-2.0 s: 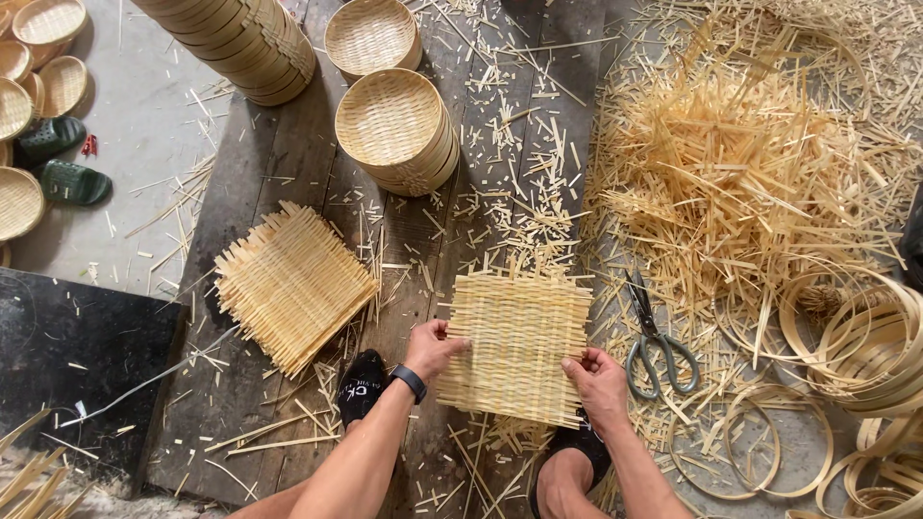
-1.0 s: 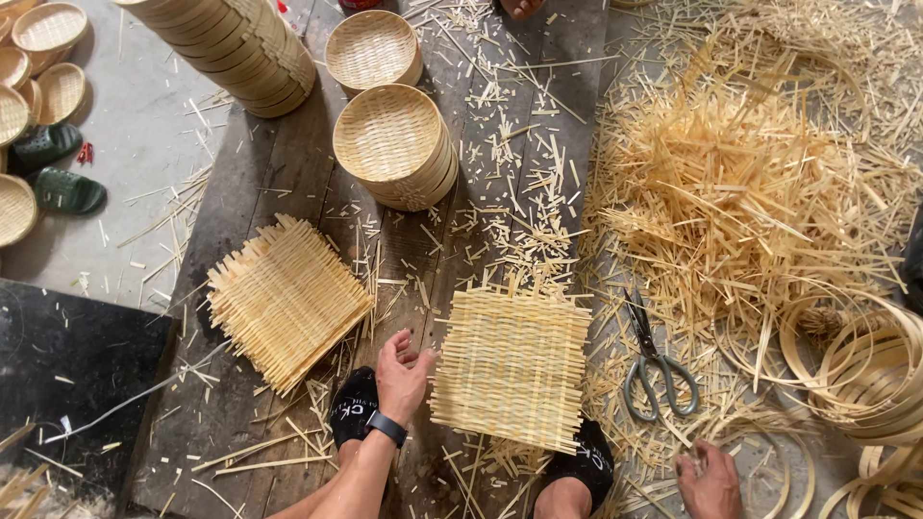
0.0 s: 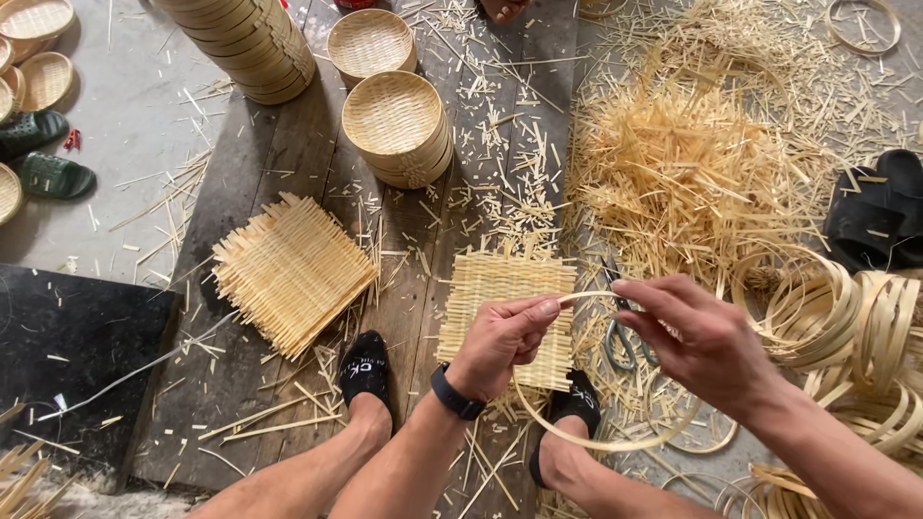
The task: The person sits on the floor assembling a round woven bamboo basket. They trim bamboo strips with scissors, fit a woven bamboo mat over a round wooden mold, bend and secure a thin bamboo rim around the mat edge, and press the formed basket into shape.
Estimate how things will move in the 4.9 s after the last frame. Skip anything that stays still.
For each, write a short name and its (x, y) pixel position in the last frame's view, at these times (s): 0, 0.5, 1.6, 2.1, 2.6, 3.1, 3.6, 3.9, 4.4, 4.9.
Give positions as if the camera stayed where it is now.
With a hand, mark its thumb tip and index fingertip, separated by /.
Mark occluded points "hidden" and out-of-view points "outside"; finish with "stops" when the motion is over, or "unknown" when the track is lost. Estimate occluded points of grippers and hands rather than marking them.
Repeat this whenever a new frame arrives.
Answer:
thin bamboo ring: (606, 371) (509, 265) (532, 336) (495, 299) (505, 303) (503, 297) (508, 278) (520, 283) (507, 284) (499, 258)
left hand: (544, 306)/(562, 305) (432, 260)/(439, 282) (496, 256)/(499, 302) (463, 249)/(456, 272) (461, 248)/(450, 270) (457, 244)/(448, 269) (444, 243)/(445, 269) (454, 251)/(459, 276) (453, 284)/(445, 271) (431, 258)/(439, 282)
right hand: (628, 319)/(624, 284) (589, 236)/(584, 216) (505, 300)/(509, 291) (570, 255)/(547, 266) (577, 258)/(570, 291) (573, 259)/(568, 287) (574, 253)/(549, 274) (571, 252)/(571, 281) (554, 301)/(557, 289) (551, 289)/(553, 279)

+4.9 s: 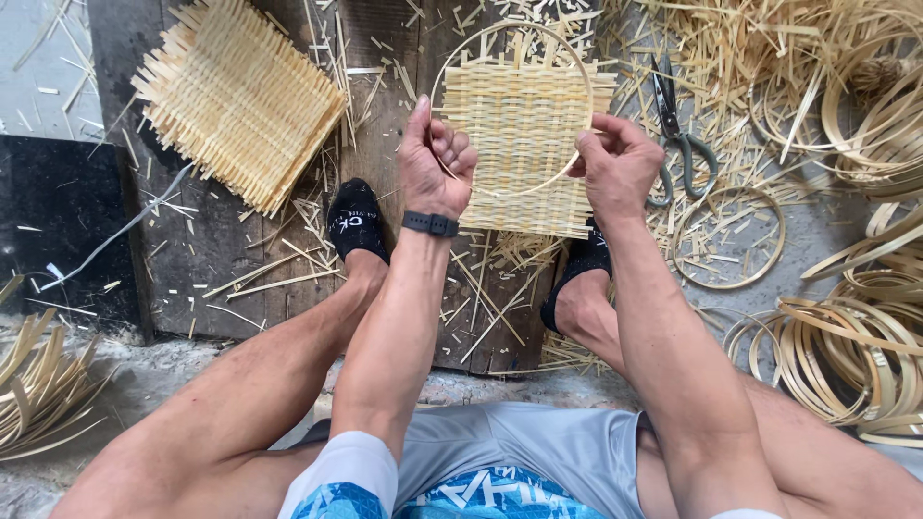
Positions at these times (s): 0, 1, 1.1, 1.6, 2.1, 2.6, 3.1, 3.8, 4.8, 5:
woven bamboo mat: (519, 147) (519, 147) (519, 147) (519, 147) (519, 147) (541, 124) (547, 141) (527, 154) (523, 159) (520, 156)
thin bamboo ring: (512, 110) (521, 152) (521, 149) (524, 145) (525, 147) (536, 158) (539, 158) (525, 161) hidden hidden
left hand: (421, 98)/(435, 132) (461, 141)/(456, 132) (457, 135)/(459, 132) (466, 131)/(460, 122) (469, 133)/(461, 120) (529, 91)/(530, 66) (542, 95)/(545, 94) (542, 79)/(534, 91) (517, 232)/(516, 195) (553, 204)/(537, 134)
right hand: (585, 132)/(589, 117) (583, 151)/(589, 136) (582, 149)/(590, 135) (580, 143)/(589, 132) (579, 142)/(588, 132) (490, 227)/(503, 146) (485, 220)/(502, 158) (557, 89)/(552, 116) (660, 187)/(687, 171) (654, 190)/(688, 164)

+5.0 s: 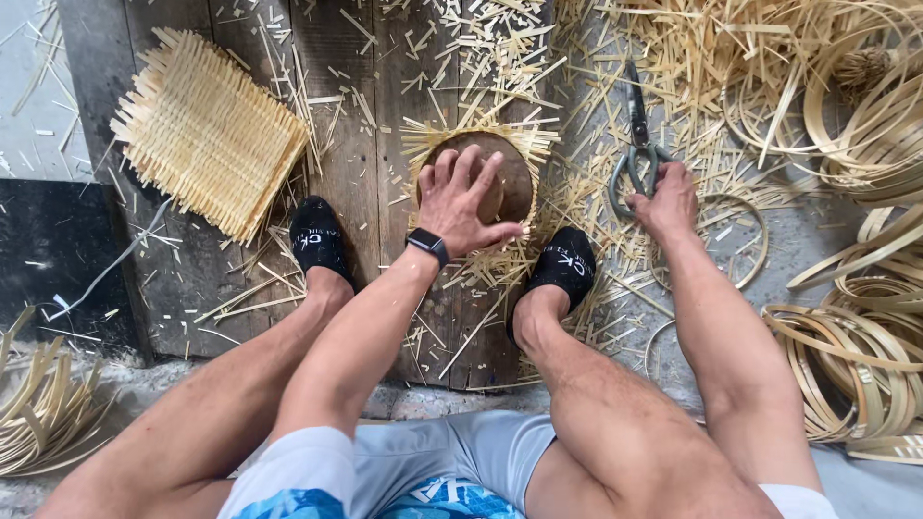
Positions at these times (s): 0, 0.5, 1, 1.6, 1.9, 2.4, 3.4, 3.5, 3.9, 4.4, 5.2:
woven bamboo mat: (476, 176) (487, 170) (487, 182) (496, 189) (492, 188) (493, 189) (488, 195) stops
round wooden mold: (475, 187) (485, 179) (486, 185) (496, 190) (492, 189) (494, 192) (489, 196) stops
gray-handled scissors: (640, 147) (643, 202) (568, 212) (592, 187) (586, 181) (589, 180) (575, 173) (571, 171) (567, 173) (577, 177) (556, 170)
left hand: (512, 223)/(491, 154) (514, 208)/(514, 147) (524, 203)/(467, 147) (518, 223)/(506, 150) (502, 235)/(517, 165) (517, 234)/(498, 159) (521, 234)/(495, 158) (514, 239)/(505, 161) (491, 249)/(521, 177) (503, 241)/(510, 171) (496, 250)/(517, 188)
right hand: (631, 197)/(665, 169) (617, 228)/(636, 238) (561, 238)/(599, 232) (611, 201)/(635, 200) (617, 187)/(633, 187) (625, 187)/(640, 189) (597, 190)/(628, 179) (602, 182)/(623, 180) (596, 179)/(621, 174) (604, 174)/(622, 180) (582, 180)/(612, 175)

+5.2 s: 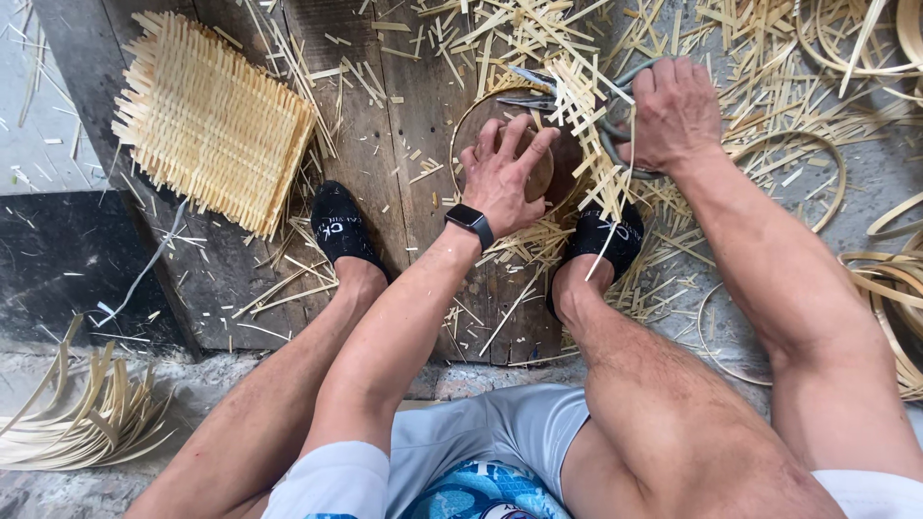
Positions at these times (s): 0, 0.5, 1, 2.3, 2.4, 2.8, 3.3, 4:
woven bamboo mat: (518, 153) (516, 160) (516, 157) (510, 168) (511, 167) (505, 148) (502, 150) (461, 134)
thin bamboo ring: hidden hidden hidden (510, 168) (511, 167) (505, 148) (505, 151) (461, 134)
round wooden mold: (519, 154) (519, 163) (517, 160) (506, 169) (505, 166) (501, 148) (520, 160) (566, 167)
gray-handled scissors: (598, 107) (594, 110) (737, 64) stops
left hand: (534, 207)/(555, 133) (503, 220)/(556, 169) (508, 102)/(471, 76) (458, 150)/(448, 147) (453, 150)/(451, 150) (481, 195)/(481, 193) (478, 198)/(461, 155) (386, 105)/(414, 120)
right hand: (627, 116)/(663, 105) (629, 114)/(658, 107) (688, 125)/(725, 95) (563, 163)/(569, 165) (565, 162)/(568, 162) (551, 180)/(553, 182) (509, 191)/(549, 136) (606, 187)/(574, 156)

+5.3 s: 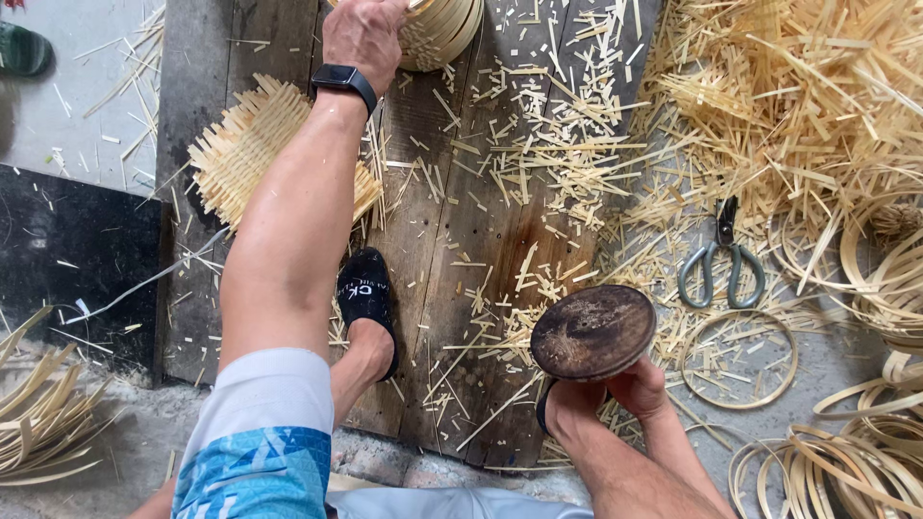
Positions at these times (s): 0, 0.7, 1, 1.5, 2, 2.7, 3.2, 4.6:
round wooden mold: (593, 333) (595, 326) (561, 254) (556, 248) (545, 248) hidden hidden hidden
woven bamboo mat: (267, 156) (267, 156) (267, 156) (286, 164) (324, 153) (549, 267) (548, 281) (548, 281)
thin bamboo ring: (738, 359) (738, 359) (738, 359) (738, 359) (738, 359) (738, 359) (741, 376) outside
left hand: (390, 9)/(408, 1) (404, 26)/outside (365, 207)/(331, 133) (327, 232)/(305, 206) (318, 201)/(331, 197) (489, 254)/(479, 243) (459, 255)/(429, 224) (543, 288)/(541, 370)
right hand: (632, 354)/(603, 338) (638, 342)/(604, 326) (583, 286)/(573, 257) (590, 293)/(576, 287) (616, 295)/(605, 289) (600, 284)/(612, 273) (672, 373)/(692, 376) (562, 422)/(567, 421)

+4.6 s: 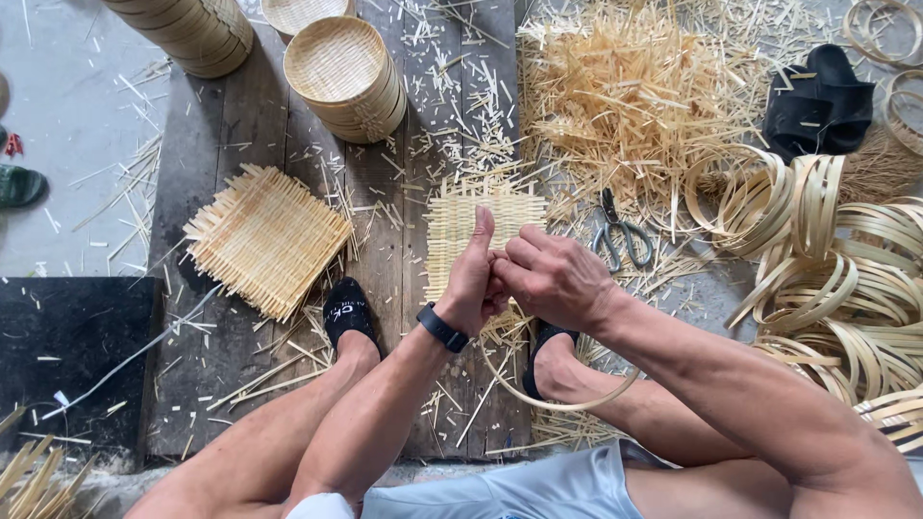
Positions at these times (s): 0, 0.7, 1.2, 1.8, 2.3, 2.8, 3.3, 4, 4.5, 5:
thin bamboo ring: (560, 339) (518, 286) (501, 297) hidden hidden hidden hidden hidden hidden hidden
thin bamboo ring: hidden hidden hidden hidden (682, 269) (626, 251) (547, 308) (568, 309) (564, 341) (521, 245)
left hand: (478, 209)/(492, 271) (492, 231)/(486, 218) (439, 222)/(444, 231) (457, 263)/(447, 242) (456, 265)/(451, 252) (579, 255)/(585, 228) (540, 303)/(548, 272) (551, 296)/(552, 277) (513, 212)/(517, 281) (424, 205)/(479, 210)
right hand: (510, 281)/(512, 274) (523, 221)/(520, 227) (500, 260)/(489, 261) (644, 236)/(643, 225) (665, 312)/(674, 316) (597, 325)/(596, 315) (571, 293)/(556, 270) (578, 289)/(571, 272) (536, 275)/(534, 269) (577, 197)/(563, 202)

